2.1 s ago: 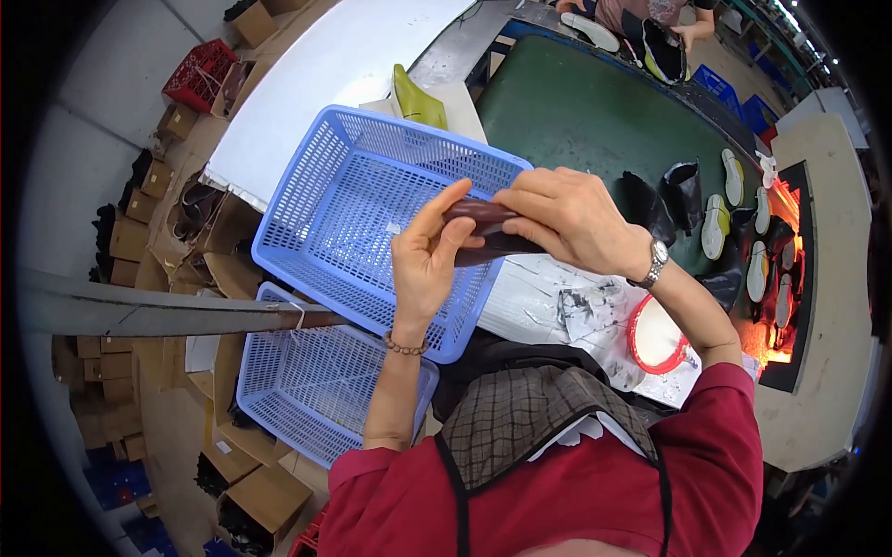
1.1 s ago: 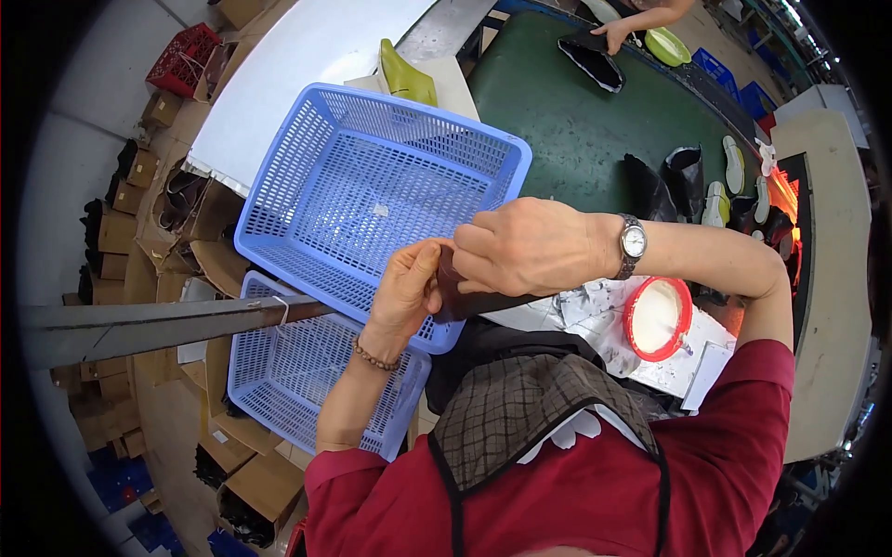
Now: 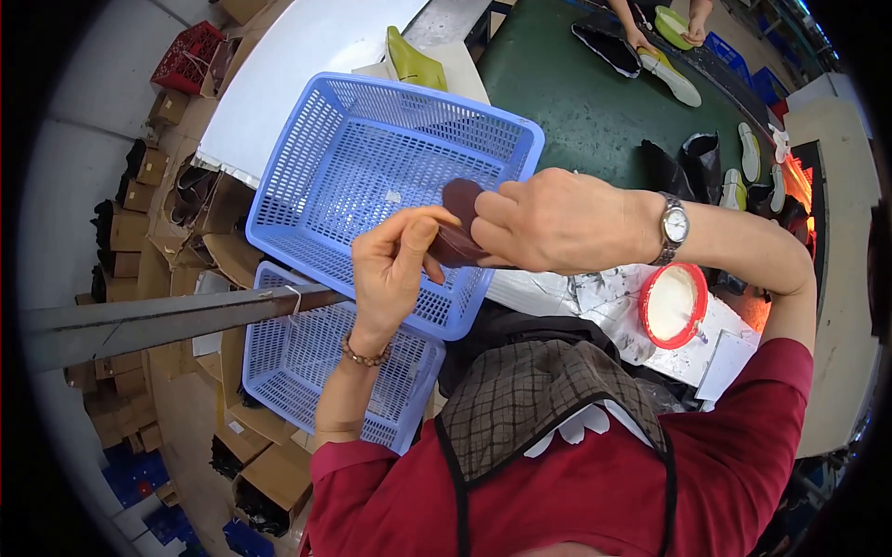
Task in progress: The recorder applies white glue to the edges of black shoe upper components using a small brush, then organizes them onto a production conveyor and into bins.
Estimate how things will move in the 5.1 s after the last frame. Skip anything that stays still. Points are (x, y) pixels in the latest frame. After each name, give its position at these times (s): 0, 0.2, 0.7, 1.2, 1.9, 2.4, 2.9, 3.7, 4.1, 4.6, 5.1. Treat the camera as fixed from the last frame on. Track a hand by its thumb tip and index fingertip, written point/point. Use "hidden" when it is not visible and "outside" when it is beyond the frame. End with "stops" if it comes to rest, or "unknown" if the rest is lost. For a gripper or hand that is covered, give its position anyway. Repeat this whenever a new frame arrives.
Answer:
brown leather boot upper with zipper: (461, 230) (462, 279) (452, 184) (475, 186) (525, 76) (588, 73) (551, 84) (482, 40) (469, 89) (431, 54) (401, 45)
yellow-green shoe last: (414, 64) (414, 64) (414, 64) (414, 64) (414, 64) (414, 64) (414, 64) (414, 64) (413, 94) (384, 40) (436, 49)
left hand: (425, 217)/(448, 219) (451, 225)/(478, 248) (408, 209)/(429, 178) (432, 255)/(431, 186) (505, 180)/(517, 128) (587, 139)/(587, 102) (527, 115)/(530, 88) (447, 55)/(446, 46) (405, 47)/(384, 54) (366, 24)/(376, 28) (338, 7)/(359, 29)
right hand: (493, 268)/(513, 232) (496, 286)/(515, 252) (503, 187)/(500, 166) (520, 64)/(493, 85) (515, 60)/(513, 63) (592, 16)/(569, 12) (572, 38)/(551, 32) (551, 18)/(537, 14) (520, 76)/(514, 73) (476, 44)/(488, 25) (436, 69)/(439, 62)

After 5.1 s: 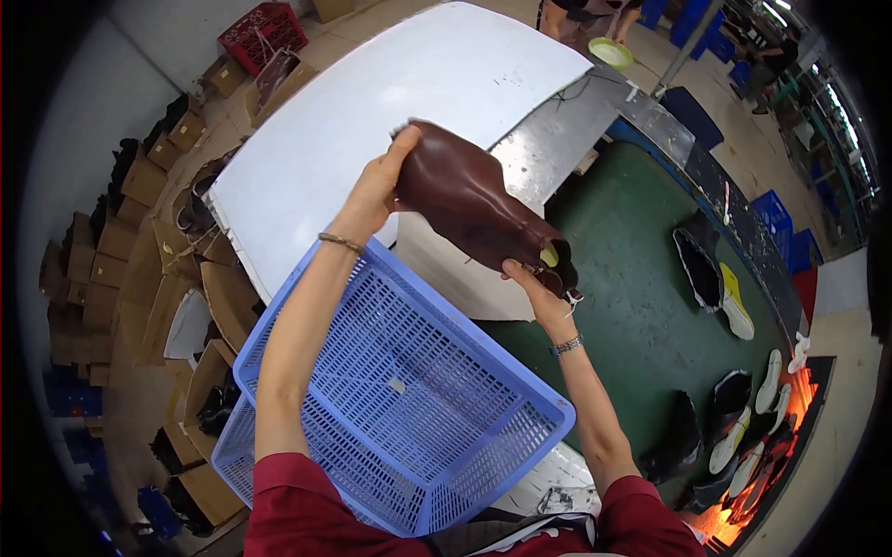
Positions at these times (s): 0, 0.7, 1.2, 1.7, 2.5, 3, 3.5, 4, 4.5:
brown leather boot upper with zipper: (474, 202) (316, 115) (315, 127) stops
yellow-green shoe last: (516, 234) (313, 148) hidden hidden hidden hidden hidden hidden hidden
left hand: (410, 127)/(429, 158) (288, 154)/(298, 155) (286, 132)/(269, 127) outside/(555, 546) outside outside outside (320, 553)/(318, 546) (303, 480)/(303, 487)
right hand: (505, 268)/(512, 252) (565, 332)/(563, 318) (586, 411)/(582, 400) (589, 462)/(583, 452) (361, 530)/(349, 513) (227, 429)/(240, 420) (225, 442)/(242, 440) (313, 493)/(303, 476) (300, 512)/(293, 499)

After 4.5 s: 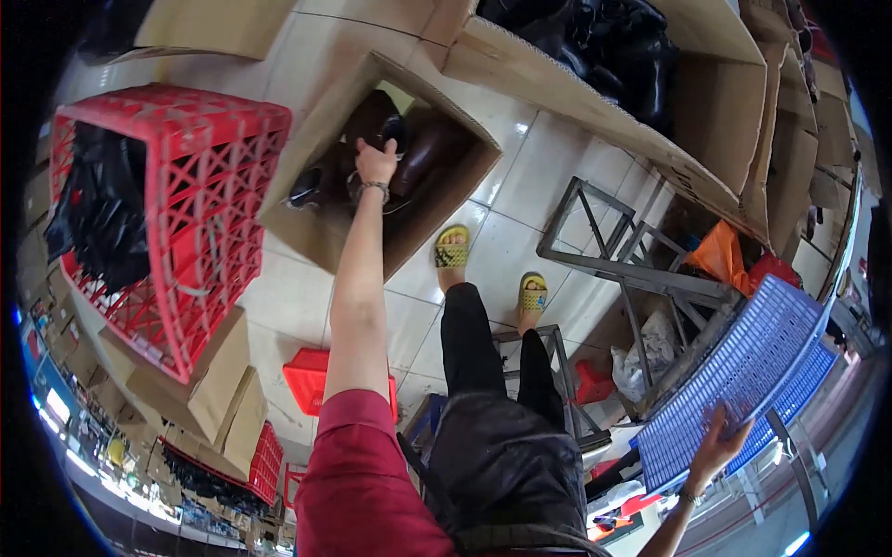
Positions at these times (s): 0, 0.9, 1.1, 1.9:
pair of brown boot uppers with elastic panels: (379, 136) (441, 140) (488, 146) (540, 355)
left hand: (392, 140)/(358, 139) (405, 528)/(442, 509) outside (376, 279)/(379, 255)
right hand: (725, 410)/(744, 401) (701, 532)/(783, 476) outside/(767, 528) (539, 452)/(571, 427)

